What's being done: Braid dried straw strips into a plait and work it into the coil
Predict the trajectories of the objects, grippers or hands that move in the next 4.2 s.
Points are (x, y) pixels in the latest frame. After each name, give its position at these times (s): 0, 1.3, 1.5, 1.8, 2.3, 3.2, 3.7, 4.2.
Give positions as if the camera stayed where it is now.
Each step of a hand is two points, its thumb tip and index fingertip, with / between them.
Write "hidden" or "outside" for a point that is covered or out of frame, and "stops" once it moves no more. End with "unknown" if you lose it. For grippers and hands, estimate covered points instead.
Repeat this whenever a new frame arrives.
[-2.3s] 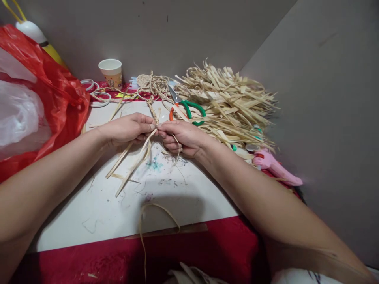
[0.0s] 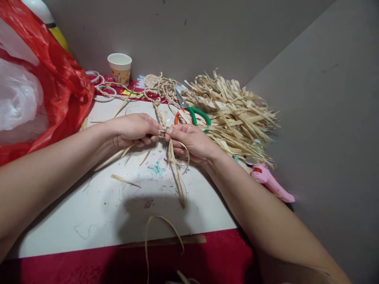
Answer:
dried straw strip: hidden hidden hidden hidden (210, 143) (187, 142) (170, 151) (194, 151)
left hand: (168, 140)/(163, 141) (170, 134)/(158, 135) (169, 134)/(159, 135) (166, 133)/(157, 133) (165, 132)/(155, 131) (164, 132)/(154, 130) (164, 132)/(156, 132) (165, 131)/(154, 130)
right hand: (164, 130)/(169, 139) (166, 135)/(166, 140) (168, 137)/(168, 141) (172, 130)/(181, 135) (192, 106)/(198, 112) (183, 138)/(183, 128) (166, 137)/(169, 125) (182, 133)/(184, 132)

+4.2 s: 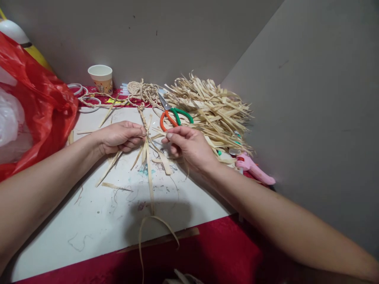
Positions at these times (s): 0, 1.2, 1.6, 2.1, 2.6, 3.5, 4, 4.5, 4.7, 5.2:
dried straw strip: (178, 151) (167, 159) (173, 163) (171, 166) (170, 169) (167, 168) (172, 172) (182, 166) (183, 166) (180, 171)
left hand: (149, 136)/(138, 136) (148, 136)/(140, 137) (148, 135)/(141, 136) (149, 135)/(143, 138) (150, 137)/(145, 139) (153, 142)/(146, 146) (149, 144)/(143, 148) stops
right hand: (165, 136)/(167, 135) (150, 140)/(156, 141) (151, 141)/(154, 138) (151, 141)/(156, 142) (150, 142)/(156, 142) (151, 142)/(155, 145) (150, 144)/(153, 146) (149, 145)/(151, 150) (150, 147)/(152, 151) (150, 143)/(150, 149)

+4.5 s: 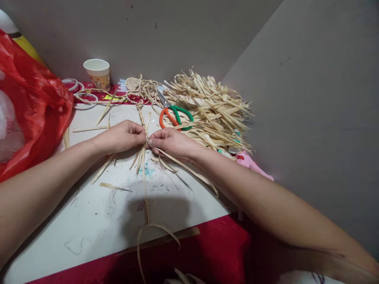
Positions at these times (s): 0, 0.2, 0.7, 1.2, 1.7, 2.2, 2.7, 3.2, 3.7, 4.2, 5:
dried straw strip: (182, 165) (183, 165) (180, 170) (178, 169) (178, 176) (176, 175) (146, 171) (111, 158) (109, 155) (114, 158) (126, 157)
left hand: (147, 142)/(143, 147) (148, 141)/(141, 146) (148, 141)/(141, 146) (148, 142)/(143, 148) (148, 143)/(145, 149) (151, 141)/(147, 148) (154, 139)/(148, 142) (151, 138)/(151, 141) (148, 135)/(149, 139) (151, 135)/(153, 135) (149, 139)/(151, 139)
right hand: (149, 144)/(150, 149) (149, 145)/(151, 150) (149, 142)/(150, 147) (150, 141)/(153, 140) (154, 146)/(158, 142) (153, 144)/(151, 143) (152, 150)/(148, 140) (159, 139)/(155, 142) (145, 133)/(146, 144) (149, 133)/(150, 142) (151, 141)/(157, 145)

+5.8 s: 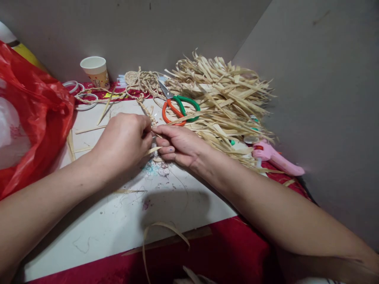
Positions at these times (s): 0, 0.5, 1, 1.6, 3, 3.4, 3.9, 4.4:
braided straw plait: (149, 117) (150, 117) (149, 121) (142, 121) stops
left hand: (148, 135)/(145, 141) (146, 157)/(153, 149) (149, 127)/(150, 124) (150, 141)/(148, 146) (149, 141)/(144, 145) (149, 140)/(147, 145) (155, 136)/(148, 141) (155, 135)/(144, 137)
right hand: (152, 131)/(159, 135) (153, 132)/(165, 138) (151, 133)/(157, 139) (147, 139)/(154, 145) (155, 139)/(159, 148) (152, 142)/(155, 149) (151, 146)/(157, 158) (144, 161)/(161, 175)

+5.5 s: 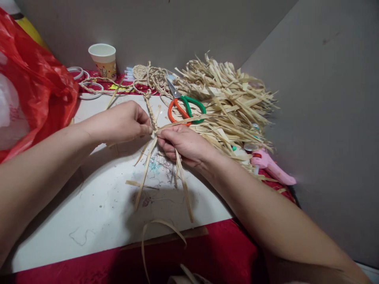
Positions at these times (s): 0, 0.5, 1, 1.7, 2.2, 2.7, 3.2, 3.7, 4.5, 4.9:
braided straw plait: (152, 118) (154, 116) (149, 97) (150, 118) (150, 119) (152, 120) (152, 119) (154, 117) (152, 113) (151, 112)
right hand: (157, 136)/(164, 142) (158, 135)/(171, 140) (156, 136)/(164, 143) (153, 138)/(156, 147) (156, 142)/(161, 151) (159, 141)/(160, 151) (161, 141)/(161, 148) (158, 145)/(155, 151) (156, 123)/(161, 130) (151, 122)/(156, 123)

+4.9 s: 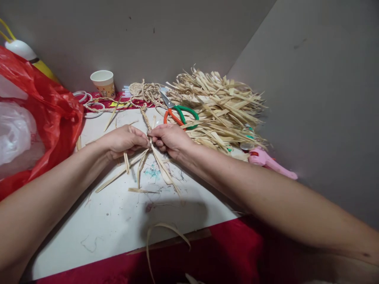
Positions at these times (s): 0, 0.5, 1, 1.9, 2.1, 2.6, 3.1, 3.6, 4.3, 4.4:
right hand: (149, 133)/(154, 134) (148, 137)/(154, 138) outside/(209, 10) unknown

